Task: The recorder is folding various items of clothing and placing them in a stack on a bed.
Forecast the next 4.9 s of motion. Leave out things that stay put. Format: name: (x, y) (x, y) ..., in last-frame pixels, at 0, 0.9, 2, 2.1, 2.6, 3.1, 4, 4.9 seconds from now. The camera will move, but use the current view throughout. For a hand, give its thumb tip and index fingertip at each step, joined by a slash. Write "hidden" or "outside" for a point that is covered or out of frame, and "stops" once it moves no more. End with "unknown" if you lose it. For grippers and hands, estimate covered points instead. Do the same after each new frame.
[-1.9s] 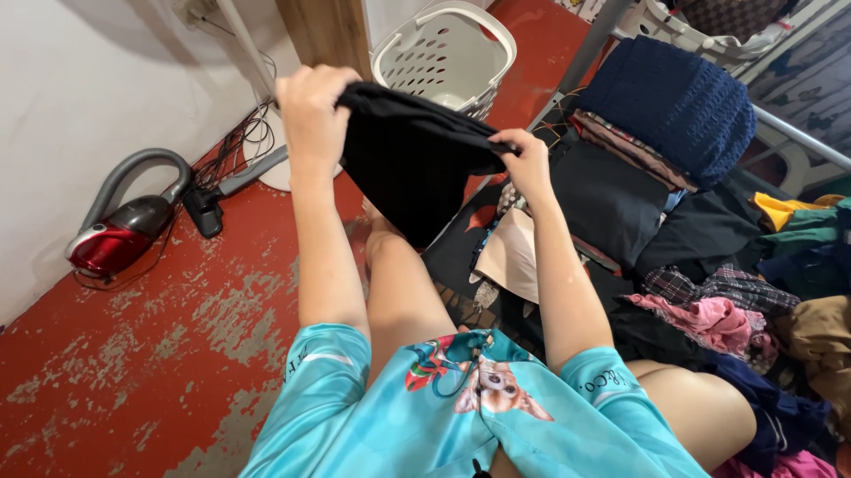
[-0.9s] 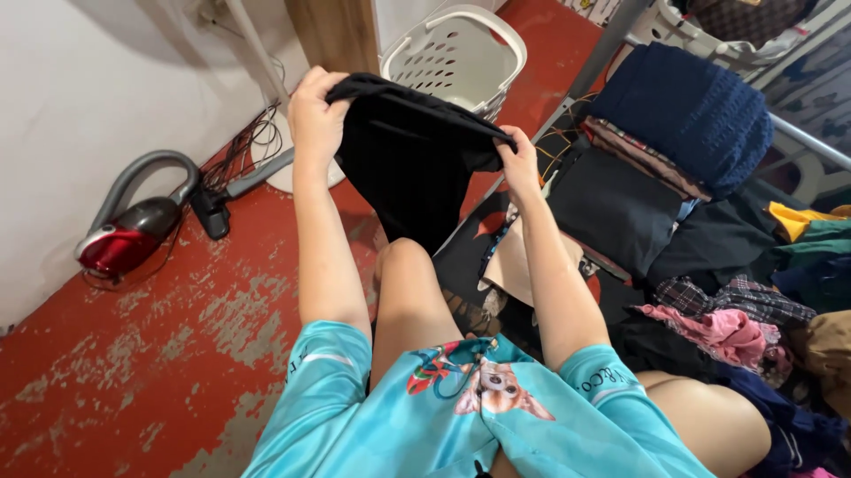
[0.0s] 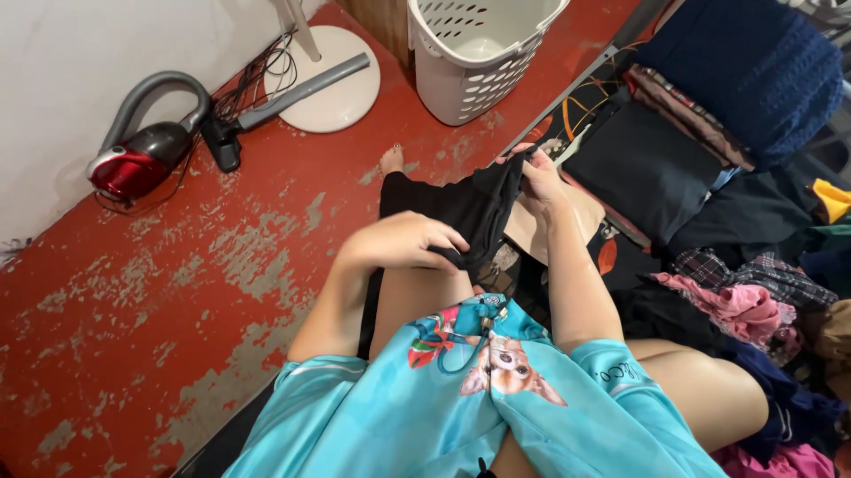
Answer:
black shorts: (459, 208) (438, 219) (429, 193) (428, 186) (433, 183) (438, 165) (556, 118) (830, 162)
left hand: (452, 274)/(459, 255) (453, 290)/(463, 274) (370, 164)/(418, 182) (382, 170)/(412, 178) (411, 184)/(418, 174) (411, 162)/(418, 150) (536, 35)/(542, 34) (776, 77)/outside
right hand: (514, 156)/(517, 149) (434, 202)/(438, 196) (446, 177)/(437, 181) (447, 174)/(437, 178) (456, 224)/(450, 192) (476, 160)/(469, 157) (627, 125)/(634, 100) outside

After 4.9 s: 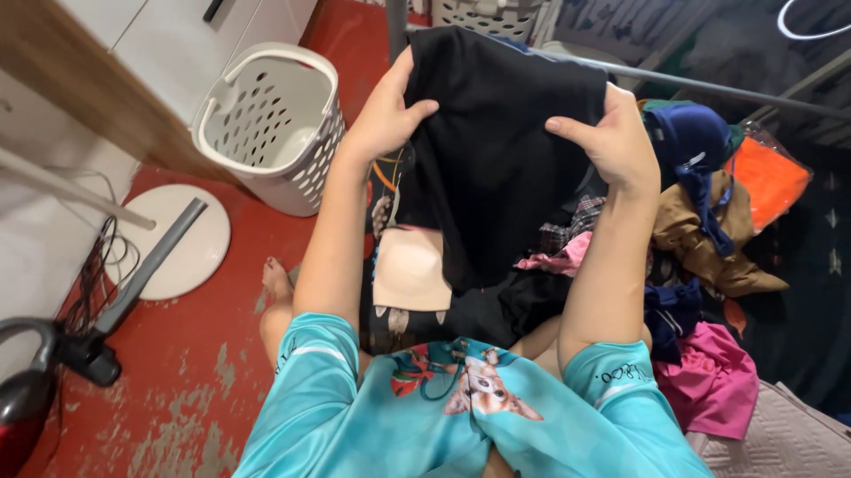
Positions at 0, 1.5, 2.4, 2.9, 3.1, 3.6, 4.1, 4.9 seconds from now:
black shorts: (499, 146) (428, 224) (433, 214) (440, 210) (444, 210) (443, 193) (453, 154) (448, 151)
left hand: (435, 106)/(432, 37) (387, 239)/(387, 215) (402, 209)/(398, 190) (441, 254)/(442, 215) (431, 237)/(436, 204) (396, 190)/(394, 182) (398, 132)/(389, 127) (454, 143)/(456, 119)
right hand: (546, 125)/(552, 88) (470, 234)/(466, 228) (467, 207)/(481, 190) (468, 242)/(458, 212) (473, 233)/(467, 212) (498, 204)/(505, 181) (514, 142)/(519, 135) (467, 139)/(468, 114)

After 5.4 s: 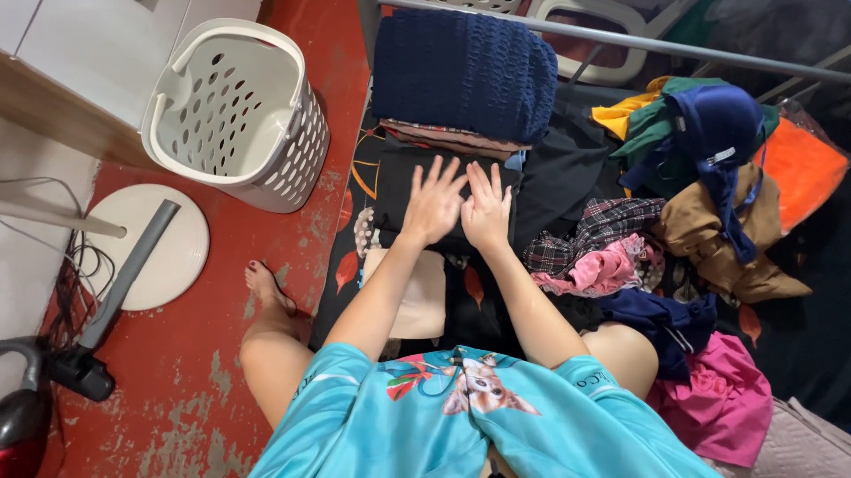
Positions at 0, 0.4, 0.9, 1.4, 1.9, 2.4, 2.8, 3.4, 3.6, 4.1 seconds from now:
black shorts: (445, 193) (447, 201) (447, 201) (441, 203) (440, 214) stops
left hand: (459, 201)/(465, 171) (450, 198)/(431, 167) (405, 211)/(411, 218) (396, 203)/(403, 196) (408, 203)/(395, 198) (464, 213)/(448, 181) (488, 213)/(478, 187) (528, 262)/(535, 227) (530, 265)/(543, 239) (549, 244)/(541, 233)
right hand: (469, 199)/(468, 168) (470, 199)/(473, 170) (492, 237)/(492, 234) (497, 216)/(497, 209) (497, 214)/(514, 193) (460, 217)/(467, 187) (492, 208)/(503, 182) (551, 254)/(551, 230) (565, 258)/(569, 234) (588, 258)/(601, 224)

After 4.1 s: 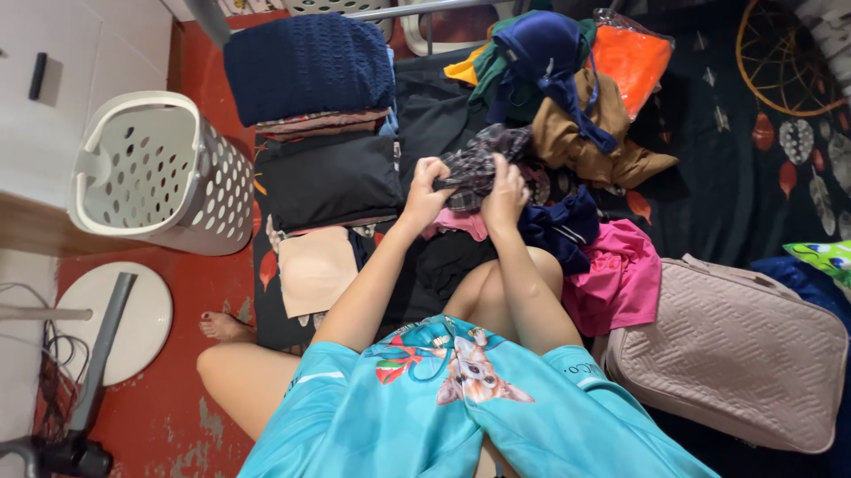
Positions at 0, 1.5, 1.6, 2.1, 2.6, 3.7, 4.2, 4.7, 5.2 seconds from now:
dark plaid shorts: (479, 166) (378, 204) (365, 206) (199, 226) (159, 286) (110, 324) (146, 321) (156, 300) (180, 296)
left hand: (455, 187)/(442, 179) (368, 173)/(370, 151) (346, 175)/(344, 147) (222, 222)/(177, 189) (142, 272)/(123, 262) (130, 297)/(91, 282) (179, 302)/(159, 280) (192, 293)/(179, 293) (193, 290)/(183, 281)
right hand: (495, 189)/(493, 155) (434, 155)/(431, 137) (422, 150)/(418, 137) (272, 240)/(245, 172) (219, 242)/(207, 212) (177, 249)/(171, 237) (199, 232)/(169, 225) (203, 206)/(201, 201) (230, 184)/(215, 186)

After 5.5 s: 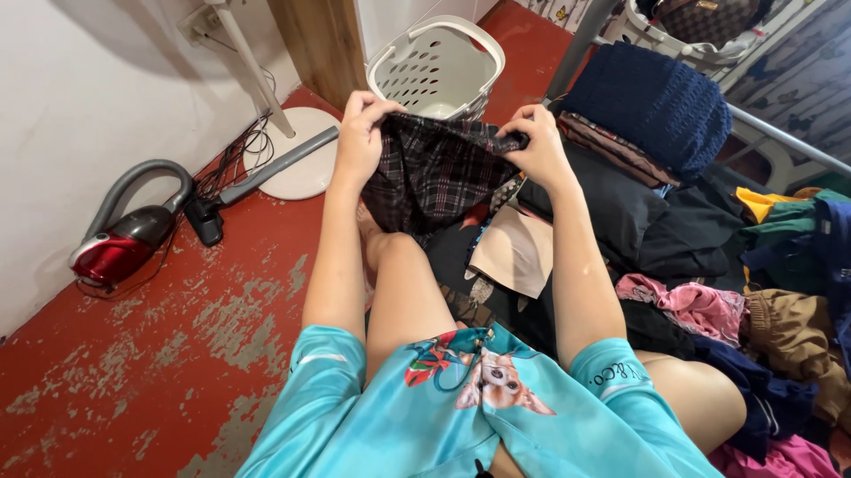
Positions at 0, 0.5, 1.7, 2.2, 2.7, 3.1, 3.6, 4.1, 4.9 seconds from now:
dark plaid shorts: (432, 166) (434, 162) (437, 181) (414, 216) (407, 214) (427, 206) (439, 181) (458, 185) (457, 186)
left hand: (376, 125)/(395, 107) (388, 132)/(392, 123) (404, 161)/(390, 153) (381, 189)/(368, 196) (396, 195)/(381, 196) (395, 204)/(378, 199) (404, 182)/(390, 176) (436, 195)/(435, 173) (431, 198)/(423, 181)
right hand: (497, 151)/(503, 137) (519, 136)/(508, 127) (507, 145)/(506, 137) (486, 161)/(486, 159) (421, 224)/(427, 206) (481, 183)/(490, 179) (495, 137)/(499, 122) (517, 110)/(510, 100) (503, 153)/(510, 143)

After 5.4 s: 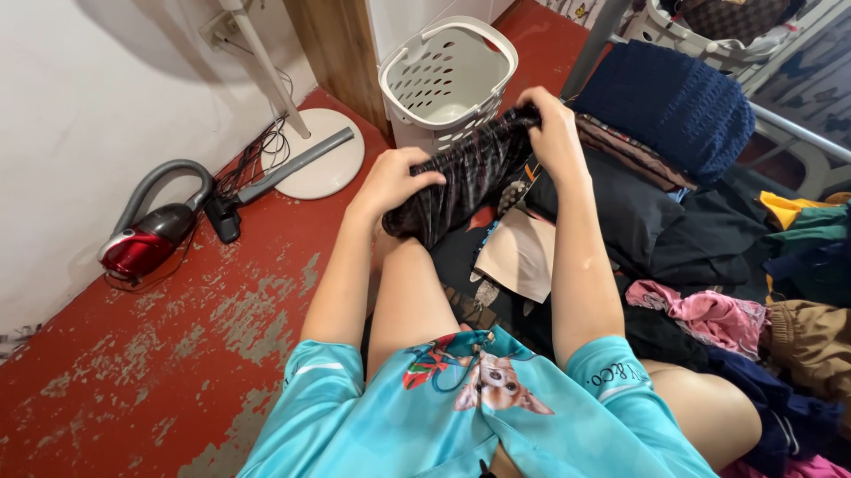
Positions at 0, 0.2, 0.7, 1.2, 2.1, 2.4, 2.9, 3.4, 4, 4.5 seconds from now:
dark plaid shorts: (463, 175) (463, 179) (433, 148) (421, 151) (444, 160) (440, 146) (442, 161) (413, 159) (464, 174) (449, 163)
left hand: (442, 184)/(437, 160) (432, 188)/(470, 162) (427, 87)/(400, 72) (418, 117)/(425, 68) (386, 171)/(399, 150) (380, 130)/(405, 122) (385, 116)/(403, 109) (380, 115)/(390, 113) (369, 152)/(415, 153) (415, 160)/(395, 109)
right hand: (534, 128)/(522, 109) (531, 103)/(527, 73) (478, 108)/(485, 90) (438, 159)/(428, 137) (485, 111)/(471, 117) (504, 87)/(477, 89) (508, 82)/(482, 90) (459, 177)/(453, 176) (522, 140)/(506, 134) (514, 148)/(512, 146)

